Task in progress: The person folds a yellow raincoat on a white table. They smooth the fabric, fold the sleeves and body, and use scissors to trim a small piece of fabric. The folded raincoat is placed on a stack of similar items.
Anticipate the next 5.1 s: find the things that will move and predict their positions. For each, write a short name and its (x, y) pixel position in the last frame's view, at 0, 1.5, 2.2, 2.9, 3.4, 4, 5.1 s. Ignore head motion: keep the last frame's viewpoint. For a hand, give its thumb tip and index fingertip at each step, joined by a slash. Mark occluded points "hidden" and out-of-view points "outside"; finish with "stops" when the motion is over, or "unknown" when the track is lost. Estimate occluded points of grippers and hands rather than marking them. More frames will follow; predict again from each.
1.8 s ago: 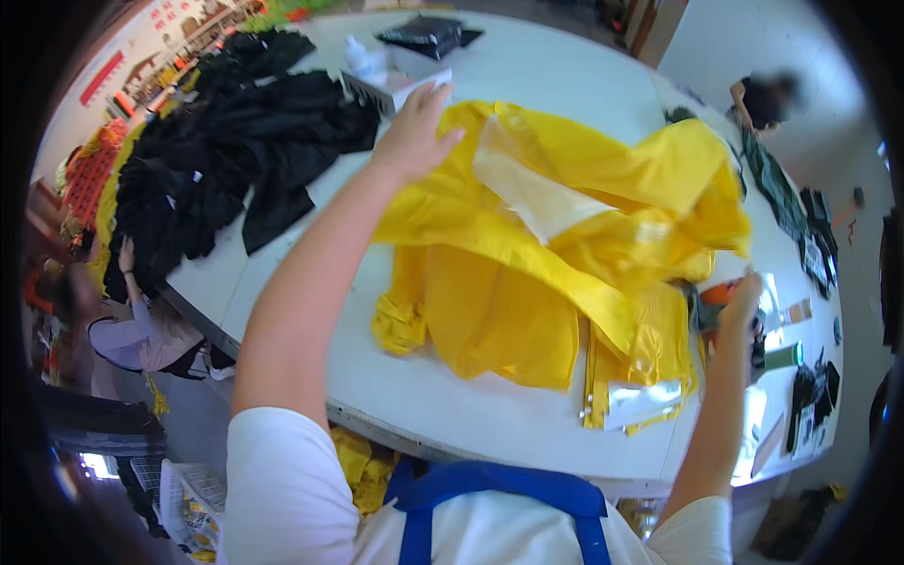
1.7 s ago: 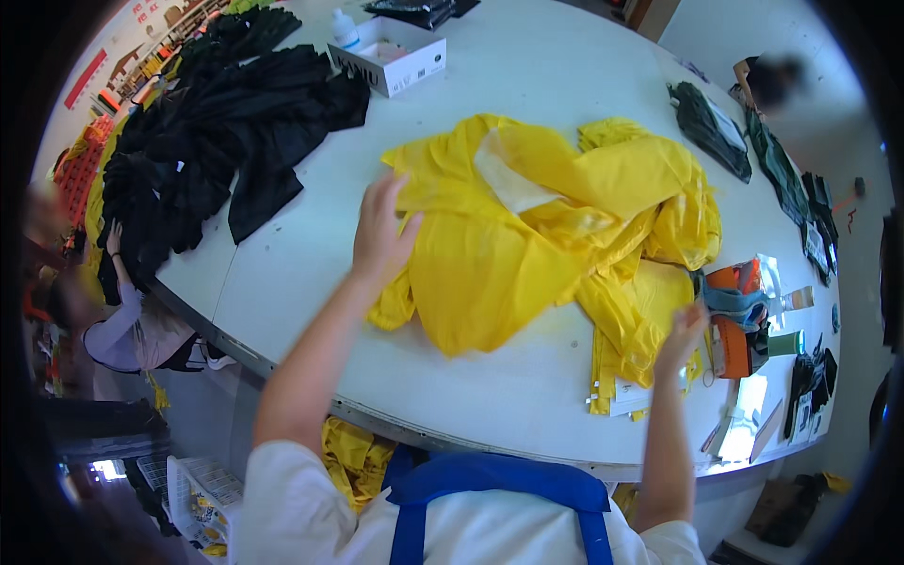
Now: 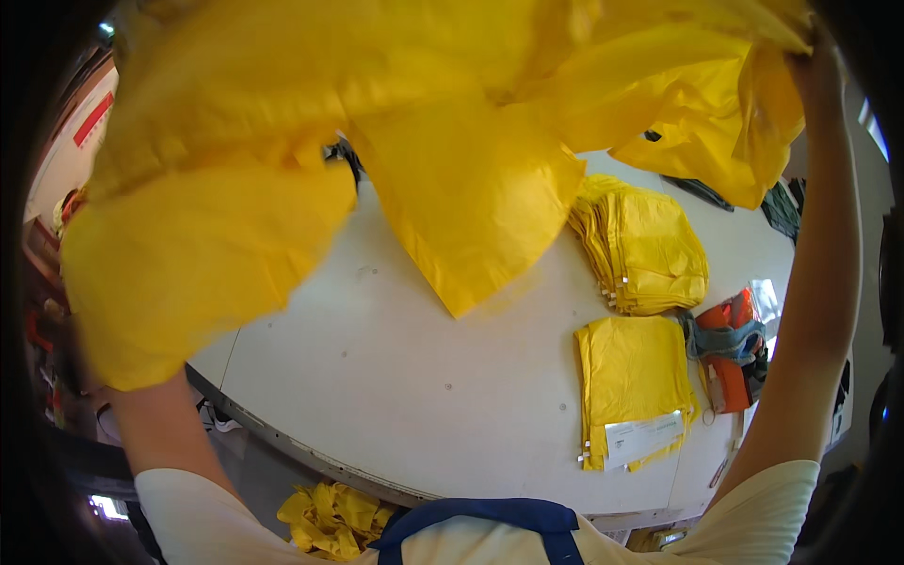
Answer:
yellow raincoat: (424, 113) (477, 412) (497, 384) (495, 364) (492, 364) (488, 396) (485, 396)
right hand: (801, 33)/(787, 23) (466, 539)/(461, 523) (569, 524)/(569, 506) (535, 383)/(532, 360) (550, 481)/(554, 460) (566, 488)/(573, 469) (592, 452)/(599, 435)

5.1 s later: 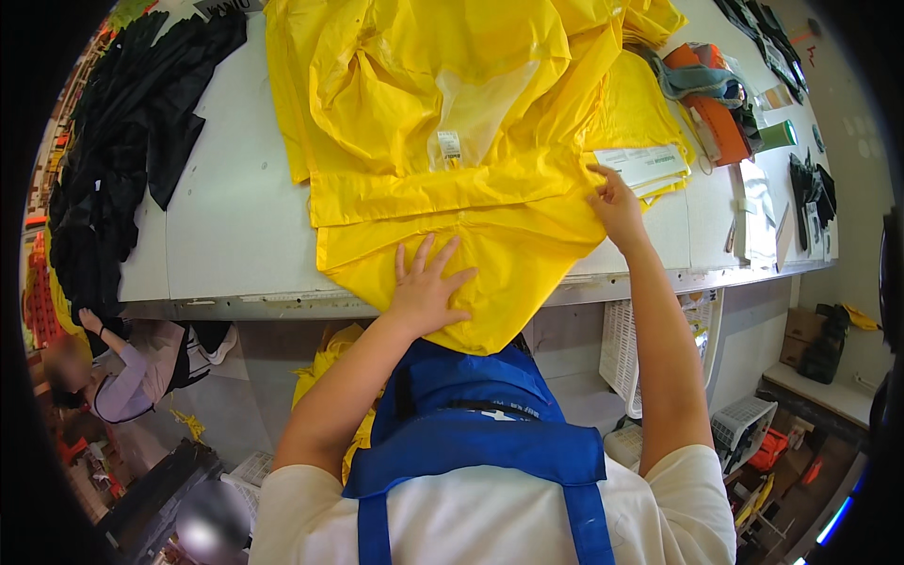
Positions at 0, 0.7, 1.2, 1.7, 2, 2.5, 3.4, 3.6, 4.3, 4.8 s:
yellow raincoat: (445, 134) (444, 132) (439, 141) (450, 135) (448, 132) (438, 132) (434, 122) (433, 118) (435, 94) (438, 84)
left hand: (463, 317)/(471, 274) (359, 286)/(318, 262) (370, 281)/(357, 253) (469, 265)/(473, 229) (467, 264)/(463, 213) (438, 231)/(438, 186) (468, 309)/(466, 287) (462, 299)/(460, 286) (452, 261)/(450, 256) (451, 234)/(447, 222)
right hand: (597, 194)/(600, 175) (454, 305)/(459, 261) (467, 169)/(465, 160) (577, 224)/(601, 207) (533, 269)/(524, 224) (478, 288)/(459, 264) (484, 256)/(499, 232) (489, 290)/(482, 270) (472, 258)/(469, 235) (480, 224)/(479, 195)

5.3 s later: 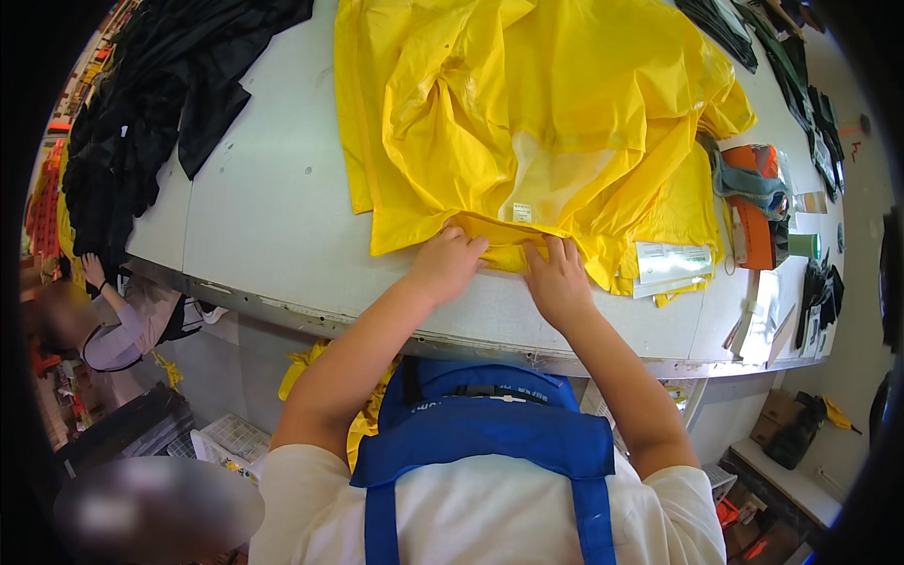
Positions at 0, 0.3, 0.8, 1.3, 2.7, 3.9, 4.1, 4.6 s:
yellow raincoat: (516, 127) (521, 127) (518, 124) (514, 148) (528, 141) (551, 172) (563, 177) (530, 188)
left hand: (482, 267)/(482, 248) (482, 252)/(479, 227) (459, 249)/(466, 231) (447, 261)/(447, 256) (469, 316)/(461, 316) (466, 295)/(468, 251) (485, 314)/(472, 272) (239, 298)/(227, 271)
right hand: (531, 266)/(533, 245) (540, 258)/(544, 245) (547, 267)/(555, 254) (535, 273)/(539, 268) (581, 294)/(590, 267) (508, 275)/(507, 229) (494, 276)/(494, 258) (727, 163)/(737, 178)

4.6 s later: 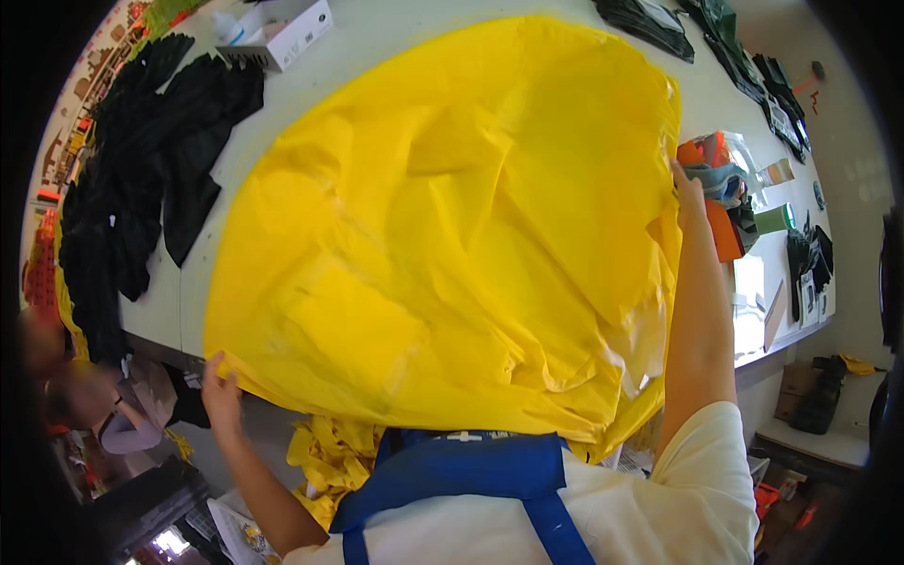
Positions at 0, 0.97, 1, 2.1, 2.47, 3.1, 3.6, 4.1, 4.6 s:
yellow raincoat: (459, 247) (402, 275) (392, 281) (319, 323) (288, 331) (351, 290) (314, 312) (308, 303) (281, 312)
left hand: (231, 376)/(217, 354) (280, 277)/(271, 270) (280, 292)/(269, 285) (296, 335)/(300, 315) (325, 353)/(311, 346) (291, 350)/(283, 349) (256, 365)/(248, 359) (280, 358)/(274, 352) (262, 369)/(256, 367)
right hand: (667, 164)/(683, 175) (530, 291)/(532, 272) (543, 293)/(546, 278) (289, 290)/(264, 285) (308, 331)/(289, 324) (327, 371)/(329, 359) (330, 379)/(336, 374) (297, 381)/(299, 372) (298, 372)/(300, 366)

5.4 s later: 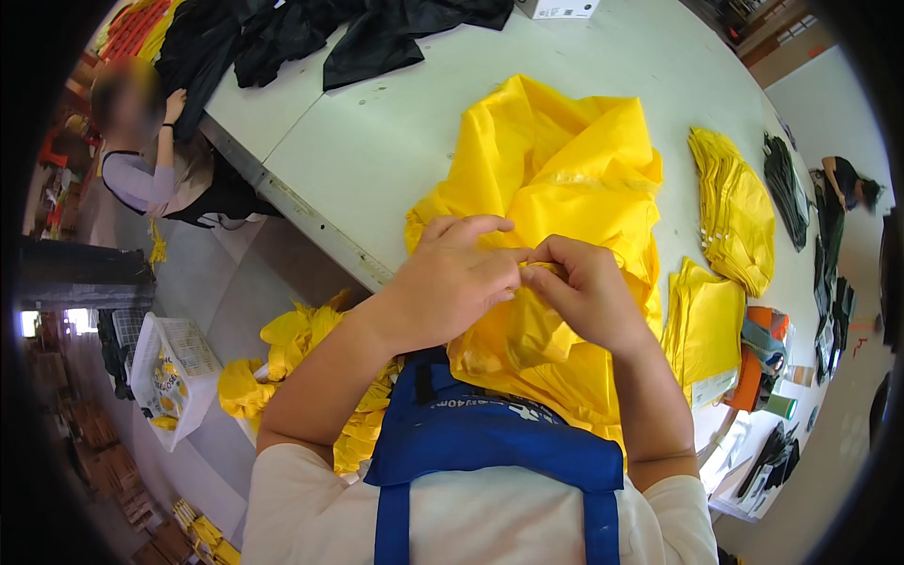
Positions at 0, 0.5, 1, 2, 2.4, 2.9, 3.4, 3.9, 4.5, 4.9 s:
yellow raincoat: (551, 226) (572, 236) (551, 258) (636, 287) (617, 306) (601, 283) (614, 289) (653, 303) (630, 325) (597, 314)
left hand: (504, 289)/(508, 281) (520, 300)/(526, 288) (435, 266)/(430, 252) (597, 233)/(584, 226) (593, 314)/(589, 306) (566, 309)/(570, 297) (592, 263)/(563, 262) (682, 56)/(664, 66) outside outside
right hand: (529, 275)/(531, 273) (538, 283)/(543, 281) (646, 298)/(669, 285) (587, 269)/(585, 266) (604, 333)/(606, 300) (593, 307)/(590, 307) (583, 309)/(583, 310) (658, 342)/(654, 355) (630, 425)/(626, 434) (659, 399)/(660, 386)

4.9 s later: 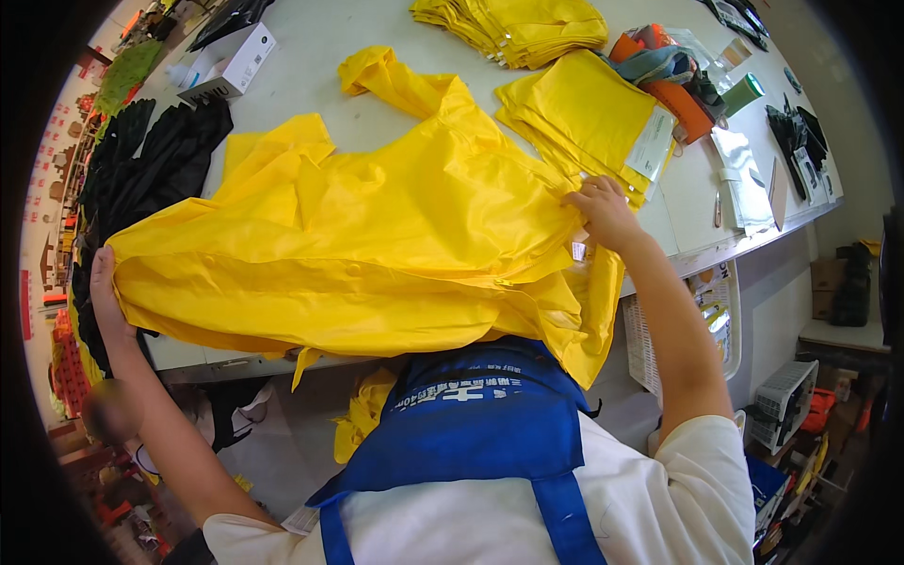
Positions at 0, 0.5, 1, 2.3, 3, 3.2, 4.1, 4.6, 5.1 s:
yellow raincoat: (388, 240) (388, 246) (390, 257) (402, 262) (400, 258) (391, 255) (418, 234) (422, 232) (423, 239)
left hand: (105, 251)/(115, 253) (160, 264)/(168, 272) (195, 298)/(202, 294) (453, 299)/(452, 265) (477, 315)/(476, 312) (481, 316)/(477, 312) (412, 305)/(406, 295) (417, 317)/(414, 316) (419, 319)/(411, 314)
right hand: (596, 213)/(582, 202) (512, 302)/(519, 265) (518, 327)/(521, 318) (574, 297)/(574, 284) (582, 293)/(577, 286) (581, 290)/(577, 282) (659, 190)/(674, 178) (506, 285)/(511, 279) (510, 286)/(515, 280)

